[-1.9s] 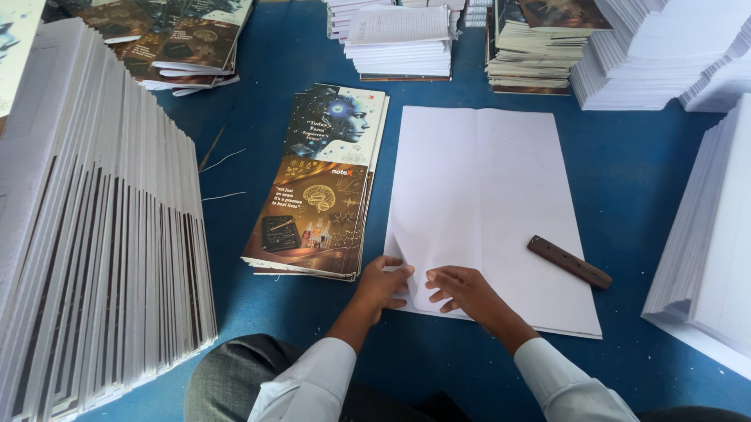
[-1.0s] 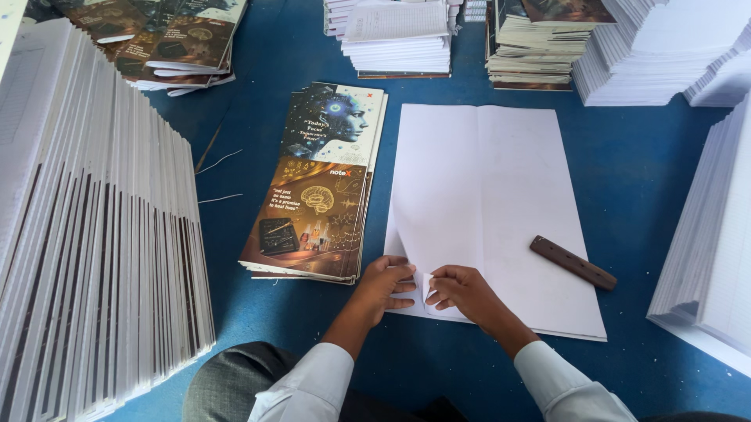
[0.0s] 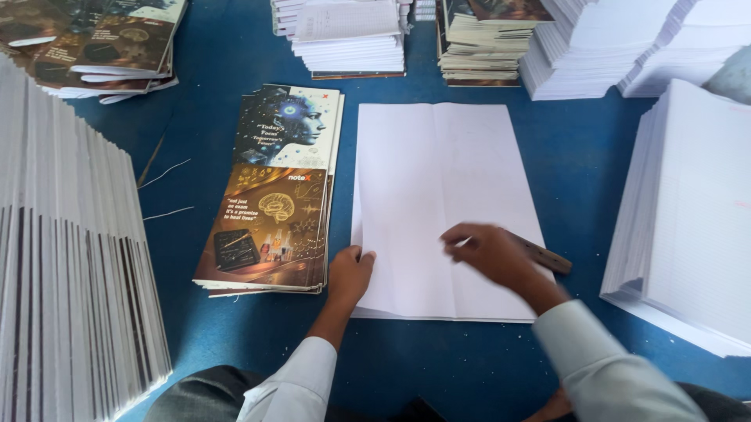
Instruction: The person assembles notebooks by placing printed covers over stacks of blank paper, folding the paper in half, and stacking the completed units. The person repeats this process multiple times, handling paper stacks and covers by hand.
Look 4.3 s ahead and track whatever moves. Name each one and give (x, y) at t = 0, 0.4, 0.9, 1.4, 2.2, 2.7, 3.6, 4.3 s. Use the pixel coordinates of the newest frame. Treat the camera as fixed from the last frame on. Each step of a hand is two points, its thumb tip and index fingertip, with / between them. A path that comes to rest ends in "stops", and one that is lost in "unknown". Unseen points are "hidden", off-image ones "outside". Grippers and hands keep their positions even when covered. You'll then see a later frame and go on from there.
white index sheet: (446, 209) (448, 207) (445, 208) (446, 210) (446, 209) (446, 209) (442, 208) (419, 210)
folded bundle of ruled pages: (708, 205) (708, 205) (731, 196) (737, 193) (713, 211) (677, 213) (632, 179) (515, 187)
left hand: (373, 253)/(365, 267) (372, 255)/(365, 266) (368, 257)/(361, 272) (369, 258)/(361, 273) (369, 259)/(362, 276) (368, 258)/(362, 274) (359, 258)/(354, 253) (340, 252)/(332, 241)
right hand: (448, 250)/(444, 242) (592, 212)/(607, 196) (645, 232)/(677, 226) (651, 232)/(678, 239) (684, 233)/(743, 258) (692, 235)/(717, 248) (662, 190)/(673, 180) (522, 196)/(528, 184)

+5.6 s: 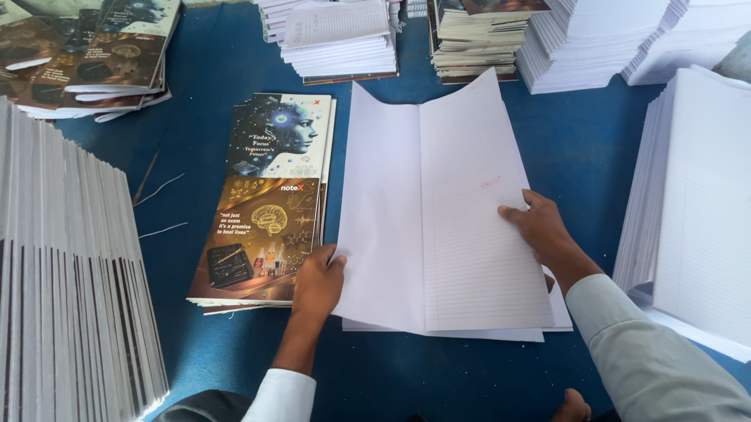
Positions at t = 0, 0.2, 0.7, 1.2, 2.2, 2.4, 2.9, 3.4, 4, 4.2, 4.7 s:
white index sheet: (405, 217) (406, 216) (426, 212) (438, 215) (466, 228) (466, 229) (468, 228) (452, 235) (445, 243) stops
folded bundle of ruled pages: (481, 211) (482, 213) (485, 214) (494, 219) (491, 223) (492, 224) (482, 229) (457, 237) (448, 246) stops
left hand: (342, 257)/(336, 247) (350, 251)/(351, 246) (432, 237)/(429, 233) (428, 242)/(425, 247) (476, 307)/(459, 257) (475, 308)/(457, 259) (416, 250)/(408, 234) (397, 236)/(403, 240) (410, 258)/(411, 260) stops
right hand: (502, 208)/(515, 199) (502, 209)/(514, 200) (503, 214)/(511, 206) (499, 224)/(505, 219) (495, 213)/(493, 225) (484, 225)/(502, 230) (499, 229)/(500, 225) (484, 237)/(485, 239) (464, 241)/(473, 245) (462, 247)/(475, 255) (467, 248)/(477, 251)

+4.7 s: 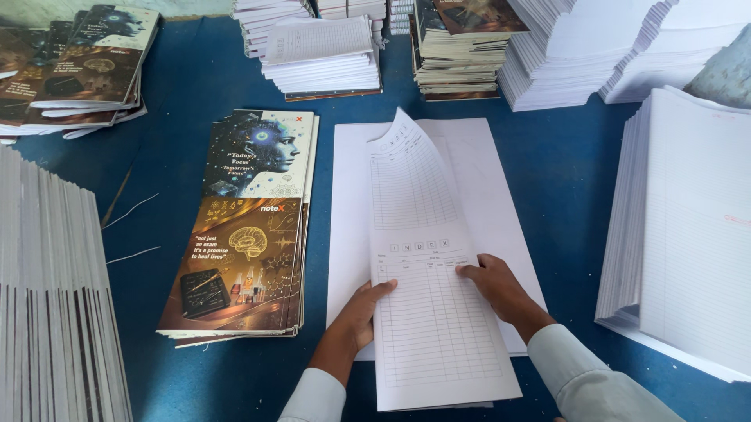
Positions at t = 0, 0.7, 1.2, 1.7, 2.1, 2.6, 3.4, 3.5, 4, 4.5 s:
white index sheet: (431, 264) (420, 249) (416, 255) (420, 260) (417, 256) (417, 260) (437, 257) (441, 256) (448, 260) (446, 260)
folded bundle of ruled pages: (433, 265) (438, 261) (434, 262) (422, 262) (419, 258) (420, 262) (439, 259) (443, 258) (449, 262) (447, 263)
left hand: (395, 284)/(397, 282) (390, 272)/(401, 278) (391, 280)/(392, 278) (391, 284)/(386, 283) (376, 277)/(378, 278) (377, 279)/(379, 277) (329, 278)/(326, 276) (307, 282)/(300, 274) (302, 312)/(273, 292) (309, 312)/(296, 312)
right hand: (456, 268)/(466, 270) (472, 231)/(454, 242) (473, 221)/(445, 247) (444, 267)/(447, 267) (443, 268)/(445, 260) (442, 273)/(445, 279) (468, 270)/(469, 255) (473, 273)/(474, 259) (484, 282)/(489, 267) (477, 287)/(482, 271)

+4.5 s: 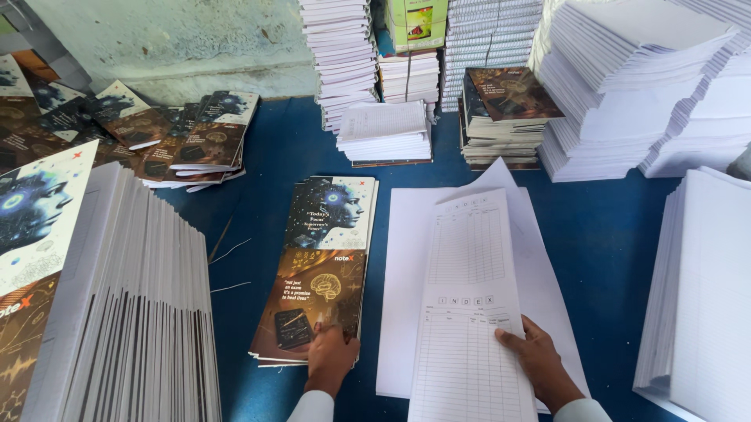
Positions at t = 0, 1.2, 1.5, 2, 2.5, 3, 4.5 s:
white index sheet: (472, 307) (479, 304) (470, 307) (479, 310) (485, 303) (483, 265) hidden
folded bundle of ruled pages: (473, 309) (480, 306) (472, 309) (479, 312) (485, 305) (485, 271) hidden
printed notebook cover: (320, 263) (368, 270) (377, 261) (428, 280) (421, 289) (435, 288) (448, 287)
left hand: (353, 341)/(343, 340) (396, 315)/(391, 329) (407, 306)/(403, 317) (455, 349)/(450, 356) (402, 322)/(372, 312) (398, 308)/(388, 309) (394, 310)/(395, 297)
right hand: (497, 333)/(504, 320) (505, 322)/(507, 304) (495, 326)/(499, 309) (492, 330)/(495, 319) (491, 332)/(496, 318) (485, 331)/(482, 313) (490, 328)/(485, 307)

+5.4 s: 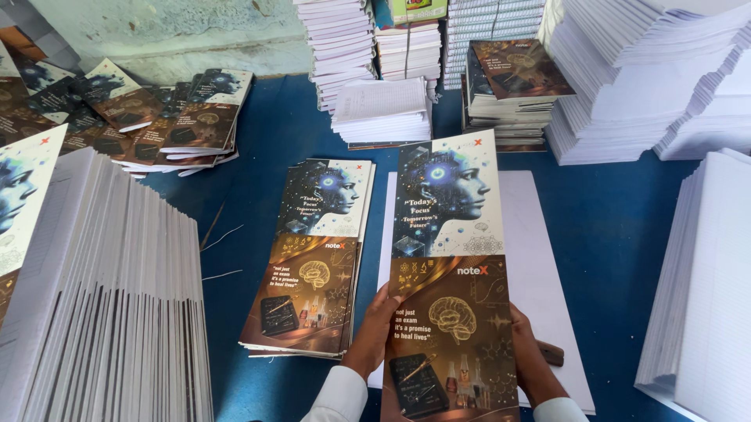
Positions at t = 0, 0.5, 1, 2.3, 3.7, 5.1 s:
printed notebook cover: (448, 272) (430, 285) (431, 296) (345, 283) outside outside
left hand: (399, 296)/(402, 279) (397, 313)/(391, 296) (398, 319)/(400, 314) (288, 280)/(302, 259) outside outside
right hand: (489, 317)/(481, 304) (480, 311)/(462, 312) (480, 299)/(471, 306) (417, 287)/(413, 254) (24, 401)/(62, 360) (89, 346)/(142, 307)

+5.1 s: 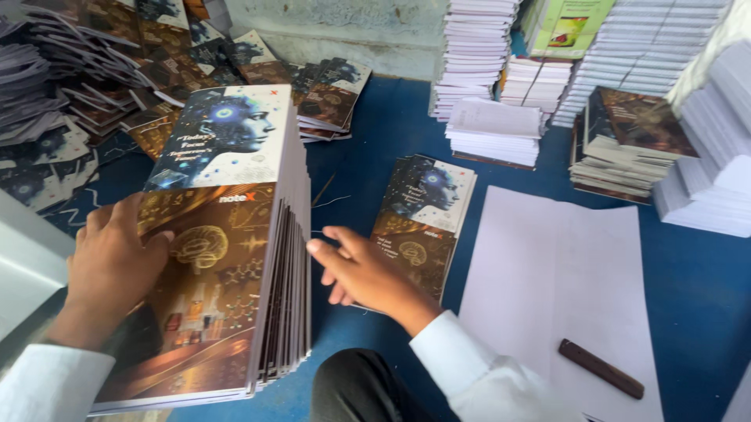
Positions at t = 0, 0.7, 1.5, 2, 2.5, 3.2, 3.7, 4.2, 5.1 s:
printed notebook cover: (205, 223) (249, 208) (249, 208) (249, 208) hidden hidden hidden hidden hidden
left hand: (166, 240)/(135, 197) (491, 276)/(488, 233) (495, 310)/(492, 290) (466, 321)/(457, 307) (484, 313)/(481, 310) (486, 307)/(482, 307) (482, 308)/(480, 306) (485, 299)/(468, 296) (483, 313)/(478, 306)
right hand: (316, 246)/(328, 232) (528, 297)/(531, 291) (547, 341)/(551, 337) (533, 362)/(540, 342) (513, 349)/(522, 337) (499, 340)/(496, 333) (512, 335)/(513, 342) (517, 328)/(516, 343) (659, 322)/(668, 312)

